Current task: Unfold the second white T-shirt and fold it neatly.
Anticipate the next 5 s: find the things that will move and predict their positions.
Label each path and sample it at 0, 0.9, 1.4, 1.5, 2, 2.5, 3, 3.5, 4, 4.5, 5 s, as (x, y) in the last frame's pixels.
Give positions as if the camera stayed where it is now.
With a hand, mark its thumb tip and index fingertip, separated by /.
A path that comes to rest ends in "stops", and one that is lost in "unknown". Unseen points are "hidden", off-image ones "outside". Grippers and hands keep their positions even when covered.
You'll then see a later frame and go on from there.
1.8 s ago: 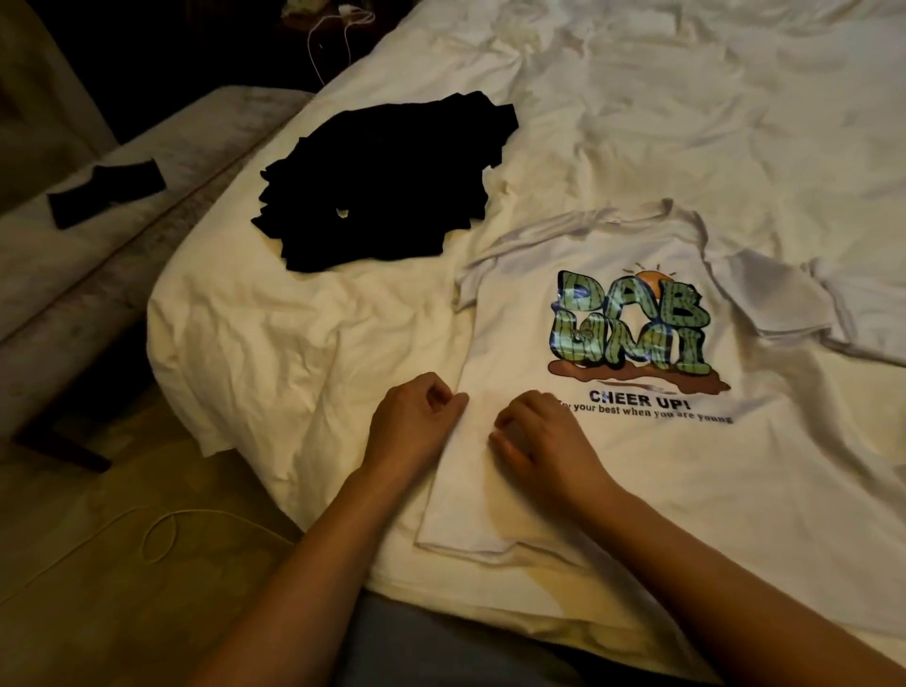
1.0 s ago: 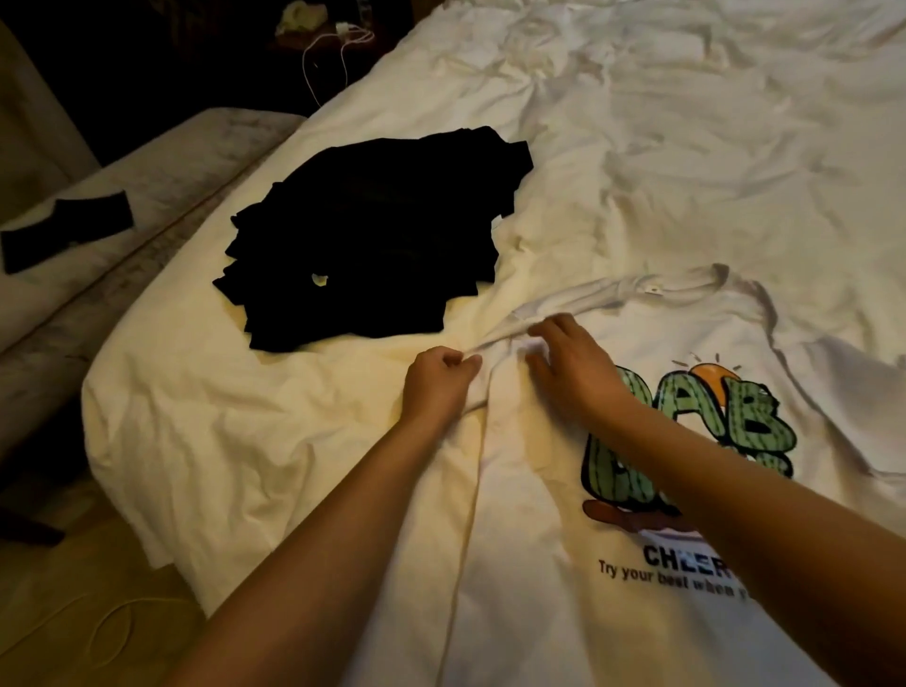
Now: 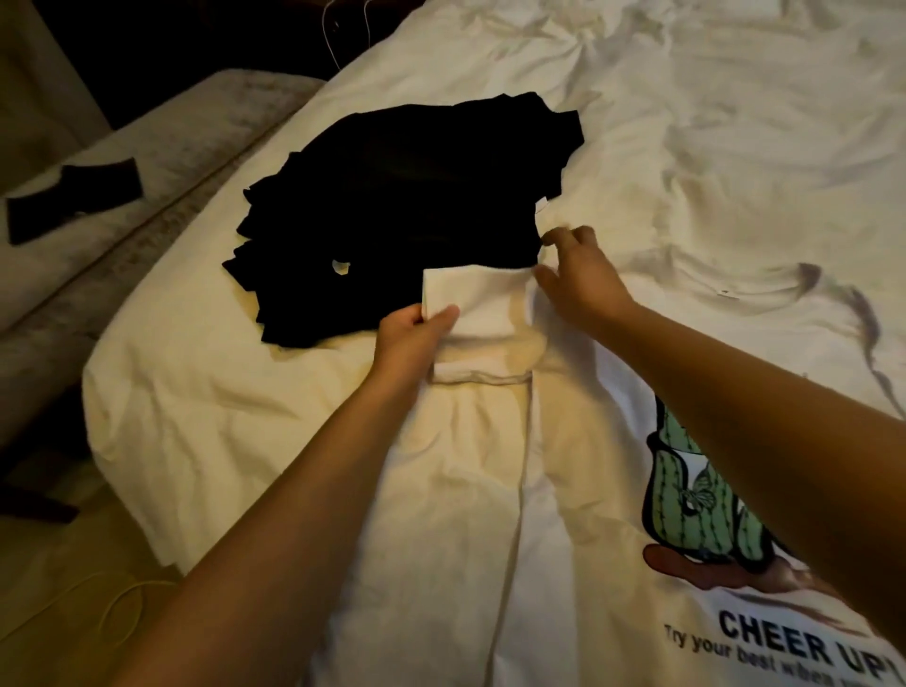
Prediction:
white T-shirt with green graphic print: (747, 550) (785, 558) (806, 569) (804, 572) (755, 558) (740, 557) (742, 552) (756, 536) (855, 570) (862, 573) (862, 578)
left hand: (452, 308)/(453, 312) (419, 261)/(412, 300) (616, 193)/(601, 233) (670, 204)/(657, 253) (580, 309)/(554, 334) (627, 341)/(605, 297) (693, 364)/(685, 329) outside outside outside outside
right hand: (540, 263)/(544, 241) (463, 386)/(475, 376) (596, 343)/(617, 366) (647, 361)/(676, 391) (694, 374)/(722, 410) (634, 380)/(657, 343) (724, 419)/(744, 386) outside outside outside outside

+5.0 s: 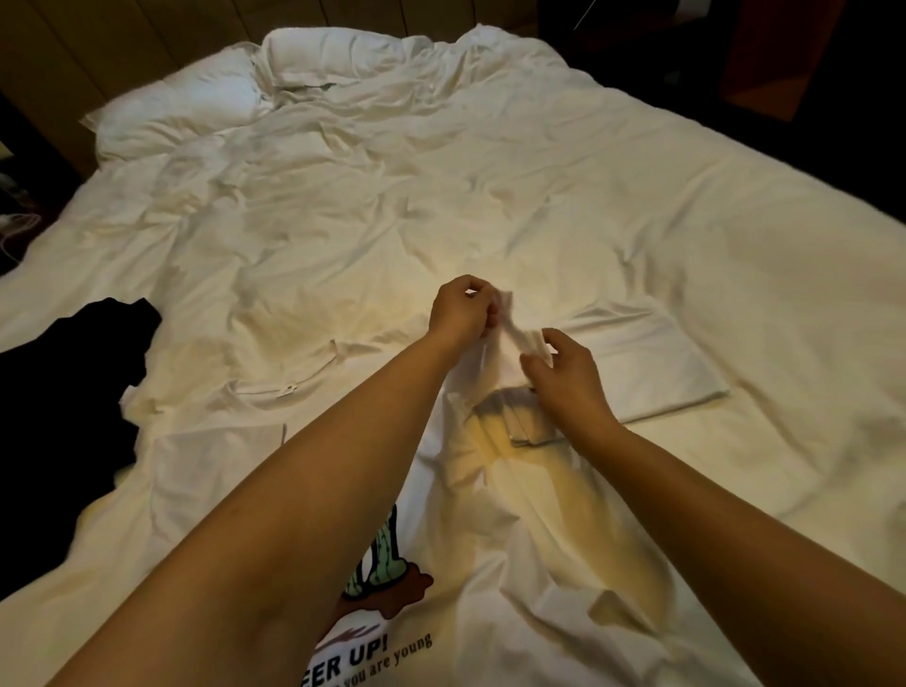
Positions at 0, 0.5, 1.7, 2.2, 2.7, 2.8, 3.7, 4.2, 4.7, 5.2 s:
white T-shirt with green graphic print: (389, 574) (354, 589) (352, 593) (336, 603) (336, 603) (336, 603) (334, 621) (334, 616) (355, 533) (360, 487)
left hand: (485, 296)/(493, 301) (389, 277)/(415, 303) (378, 404)/(354, 377) (353, 558)/(340, 502) outside outside outside outside (162, 654)/(153, 679) (190, 478)/(189, 498)
right hand: (525, 353)/(524, 335) (417, 359)/(399, 331) (399, 403)/(411, 360) (378, 551)/(386, 498) outside outside outside outside (412, 544)/(441, 558) (379, 399)/(399, 411)

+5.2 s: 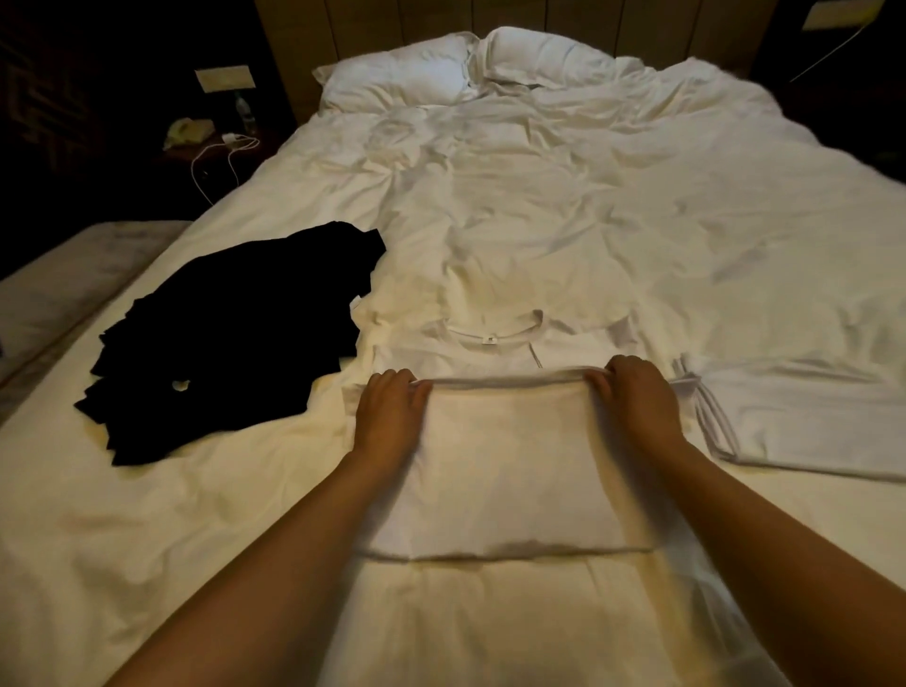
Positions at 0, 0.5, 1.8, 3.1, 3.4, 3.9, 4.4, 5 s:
white T-shirt with green graphic print: (512, 446) (507, 417) (511, 403) (519, 582) (518, 591) (506, 600) (510, 574) (506, 578)
left hand: (422, 382)/(414, 398) (424, 322)/(416, 333) (455, 522)/(437, 480) outside outside (276, 674)/(260, 670) (279, 668)/outside (270, 667)/outside
right hand: (594, 372)/(612, 388) (574, 315)/(584, 325) (556, 486)/(558, 465) outside outside (375, 578)/(386, 572) (358, 446)/(379, 429) (366, 435)/(374, 449)

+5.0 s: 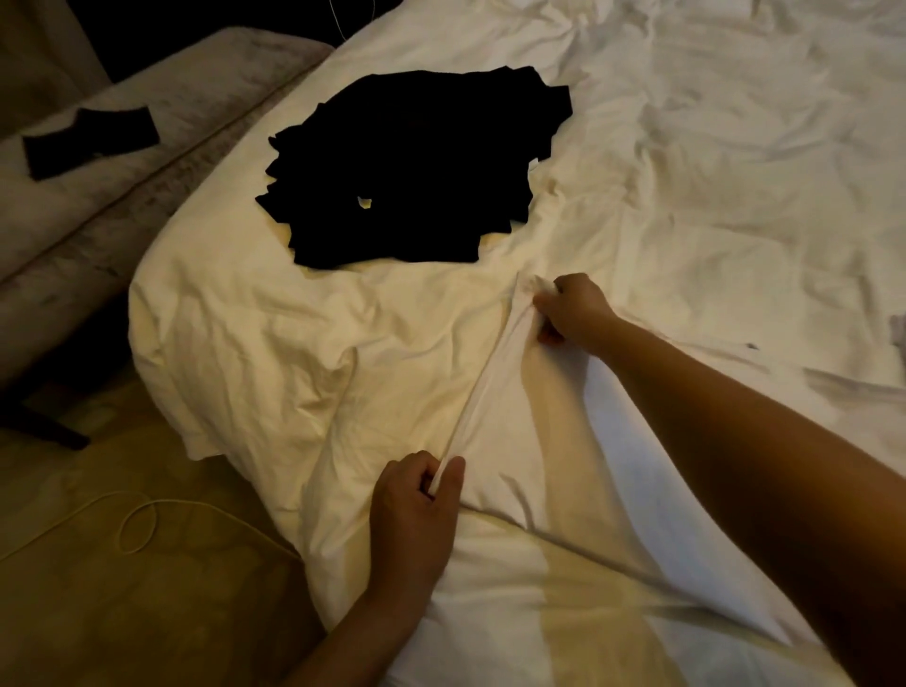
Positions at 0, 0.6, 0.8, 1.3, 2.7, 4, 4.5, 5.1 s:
white T-shirt with green graphic print: (687, 460) (685, 460) (689, 459) (689, 459) (757, 485) (767, 493) (739, 480) (744, 481)
left hand: (456, 463)/(432, 501) (454, 457)/(445, 460) (487, 473)/(487, 438) (683, 522)/(670, 476) (895, 419)/(866, 417) (806, 480)/(783, 431) (657, 590)/(611, 538) (549, 536)/(549, 523)
right hand: (544, 298)/(547, 314) (530, 301)/(535, 298) (553, 319)/(566, 292) (753, 513)/(757, 503) outside outside (785, 645)/(803, 611) (858, 632)/(857, 625)

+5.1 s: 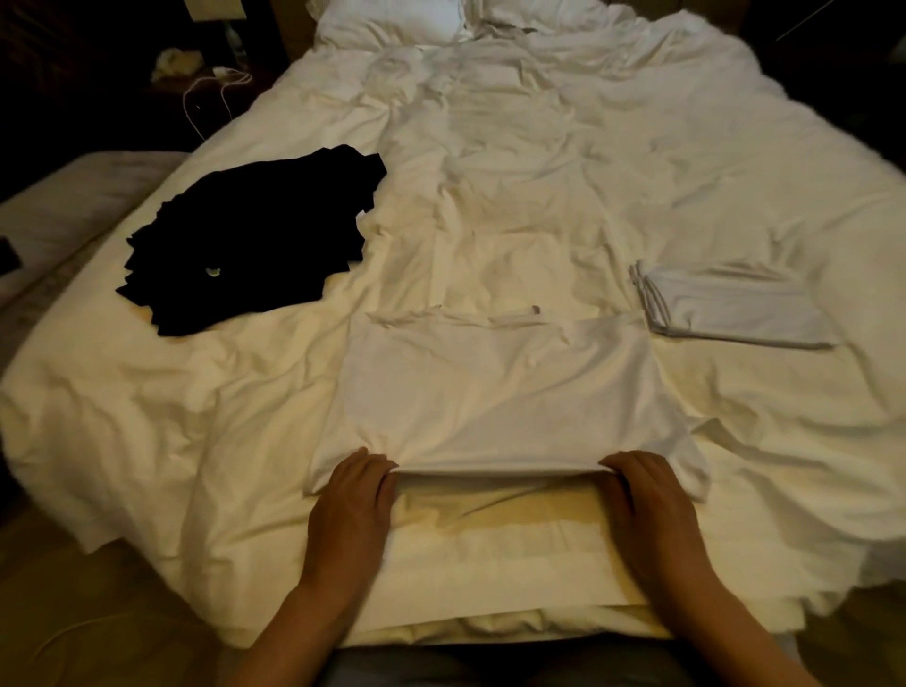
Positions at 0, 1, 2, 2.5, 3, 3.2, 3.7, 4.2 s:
white T-shirt with green graphic print: (503, 394) (496, 389) (501, 379) (500, 380) (504, 381) (503, 381) (505, 377) (462, 377)
left hand: (387, 483)/(390, 476) (403, 344)/(392, 357) (471, 362)/(450, 329) (436, 367)/(407, 334) (558, 393)/(557, 372) (600, 384)/(598, 372) (609, 321)/(590, 355) (476, 348)/(466, 353)
right hand: (608, 478)/(604, 473) (577, 336)/(592, 345) (495, 366)/(507, 342) (573, 362)/(587, 350) (624, 365)/(649, 366) (627, 366)/(645, 374) (597, 362)/(590, 345) (549, 369)/(541, 355)

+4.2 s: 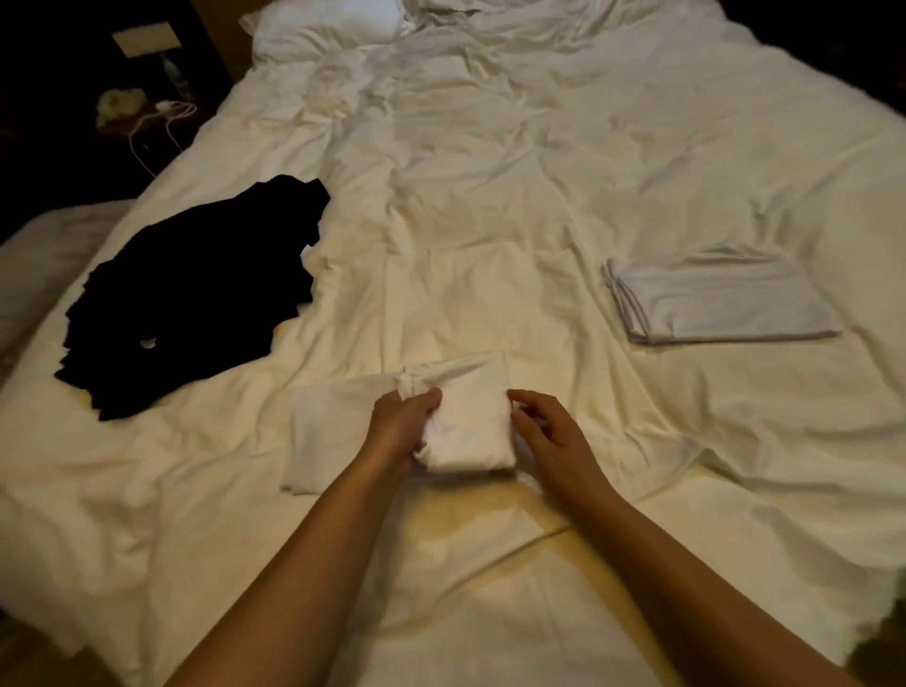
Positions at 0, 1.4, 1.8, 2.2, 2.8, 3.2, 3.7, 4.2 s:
white T-shirt with green graphic print: (425, 429) (379, 435) (534, 399) (689, 344) (737, 288) (731, 288) (744, 301) (764, 305)
left hand: (437, 393)/(429, 397) (341, 409)/(338, 411) (474, 369)/(472, 373) (606, 318)/(596, 323) (667, 268)/(628, 291) (654, 277)/(636, 290) (670, 290)/(631, 290) (542, 312)/(515, 286)
right hand: (516, 412)/(507, 396) (454, 398)/(455, 402) (603, 370)/(598, 373) (758, 318)/(750, 329) (788, 277)/(796, 282) (784, 270)/(793, 280) (777, 287)/(810, 271) (597, 301)/(614, 281)

